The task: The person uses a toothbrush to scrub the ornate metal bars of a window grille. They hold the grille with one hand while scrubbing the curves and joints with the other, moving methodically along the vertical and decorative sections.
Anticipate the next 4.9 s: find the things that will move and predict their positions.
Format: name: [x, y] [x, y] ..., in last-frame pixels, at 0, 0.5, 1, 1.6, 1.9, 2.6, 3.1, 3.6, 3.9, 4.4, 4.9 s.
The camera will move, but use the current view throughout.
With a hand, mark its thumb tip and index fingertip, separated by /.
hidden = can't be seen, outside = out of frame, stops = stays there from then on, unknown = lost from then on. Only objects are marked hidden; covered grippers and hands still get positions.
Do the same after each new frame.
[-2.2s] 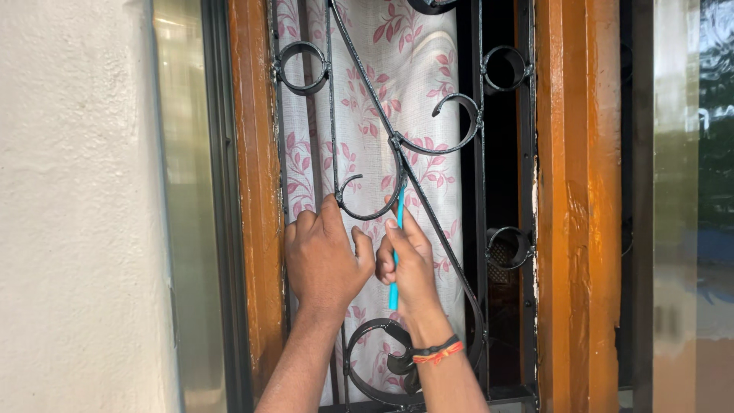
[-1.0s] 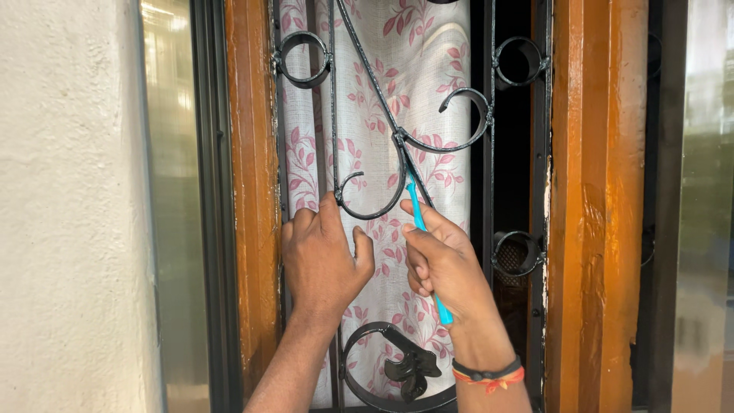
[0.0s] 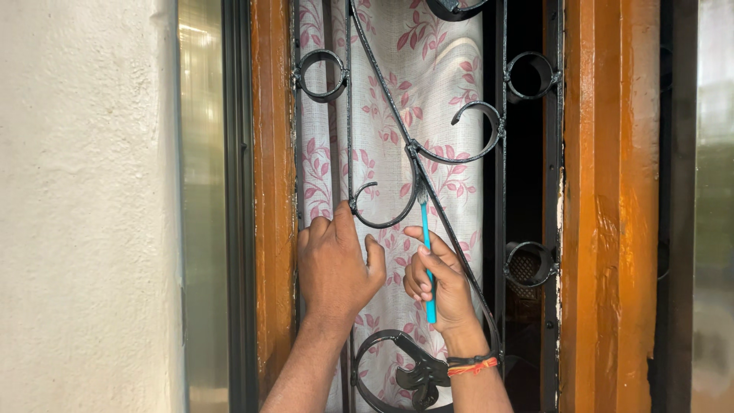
right hand: [424, 246]/[404, 231] [419, 249]/[403, 235] [424, 257]/[403, 244] [423, 263]/[403, 251] [423, 258]/[401, 242] [420, 247]/[398, 231] [419, 240]/[398, 226] [417, 240]/[402, 230] [416, 239]/[403, 231] [417, 253]/[406, 242] [419, 249]/[410, 245]

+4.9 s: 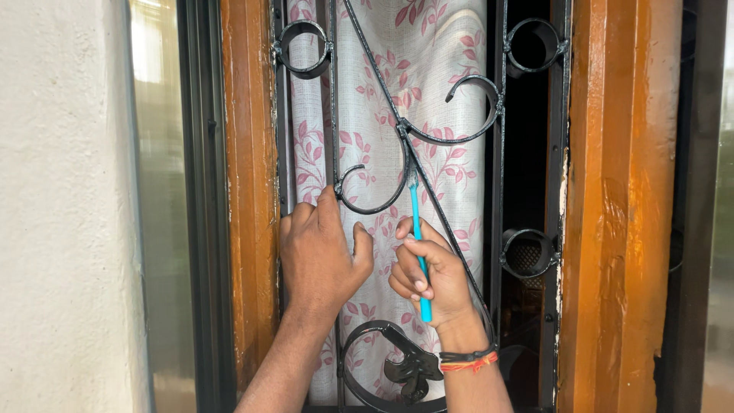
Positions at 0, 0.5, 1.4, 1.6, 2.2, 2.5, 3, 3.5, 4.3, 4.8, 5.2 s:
turquoise toothbrush: [419, 242] [412, 238] [438, 247] [443, 218] [431, 209] [438, 216] [460, 260] [484, 282] [562, 300] [520, 232] [545, 295]
left hand: [356, 227]/[329, 188] [355, 228]/[328, 190] [352, 229]/[325, 188] [354, 228]/[326, 187] [355, 229]/[329, 187] [355, 229]/[329, 189] [355, 228]/[331, 207] [361, 239]/[339, 211] stops
right hand: [413, 240]/[403, 235] [406, 220]/[388, 215] [423, 247]/[410, 244] [433, 236]/[426, 238] [433, 217]/[435, 211] [436, 223]/[433, 220] [456, 273]/[453, 269] [471, 275]/[471, 287] [532, 288]/[536, 313] [500, 230]/[494, 250] [518, 293]/[538, 296]

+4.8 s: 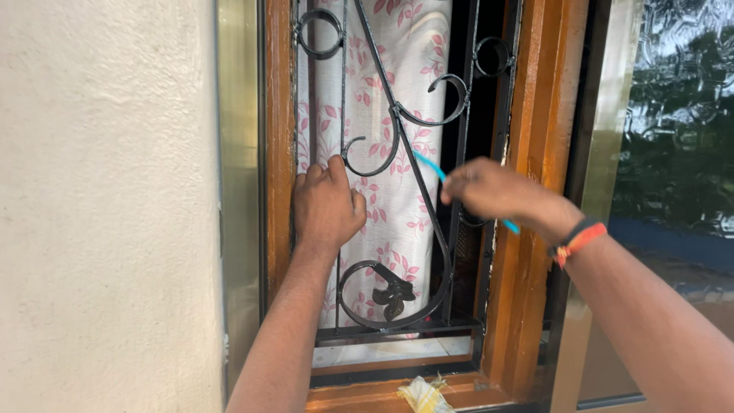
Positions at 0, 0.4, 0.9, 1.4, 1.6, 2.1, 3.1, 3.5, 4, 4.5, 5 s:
turquoise toothbrush: [462, 190] [474, 230] [486, 262] [497, 233] [495, 159] [455, 214] [459, 253] [468, 239] [469, 193] [441, 159] [476, 237]
right hand: [450, 189]/[444, 203] [459, 228]/[469, 232] [469, 258]/[459, 242] [483, 226]/[465, 214] [497, 175]/[482, 158] [451, 208]/[449, 207] [469, 248]/[472, 246] [473, 243]/[480, 244] [463, 199]/[463, 180] [434, 163]/[443, 162] [462, 239]/[475, 247]

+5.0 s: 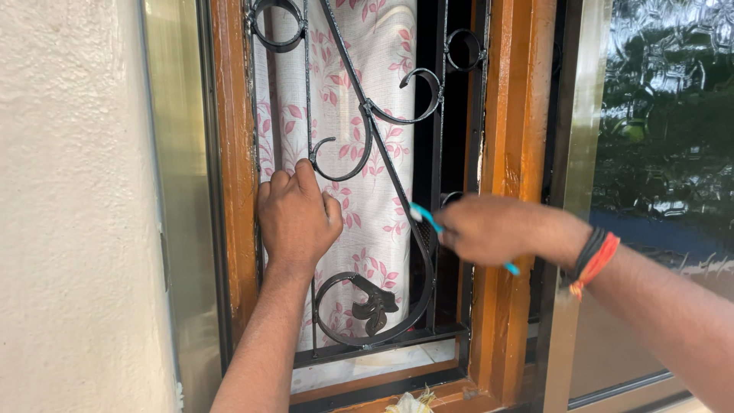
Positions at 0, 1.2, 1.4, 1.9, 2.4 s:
turquoise toothbrush: [460, 239] [446, 299] [443, 274] [458, 230] [468, 251]
right hand: [446, 242]/[459, 249] [443, 320]/[449, 283] [448, 296]/[447, 262] [462, 235]/[475, 243] [475, 251]/[446, 245]

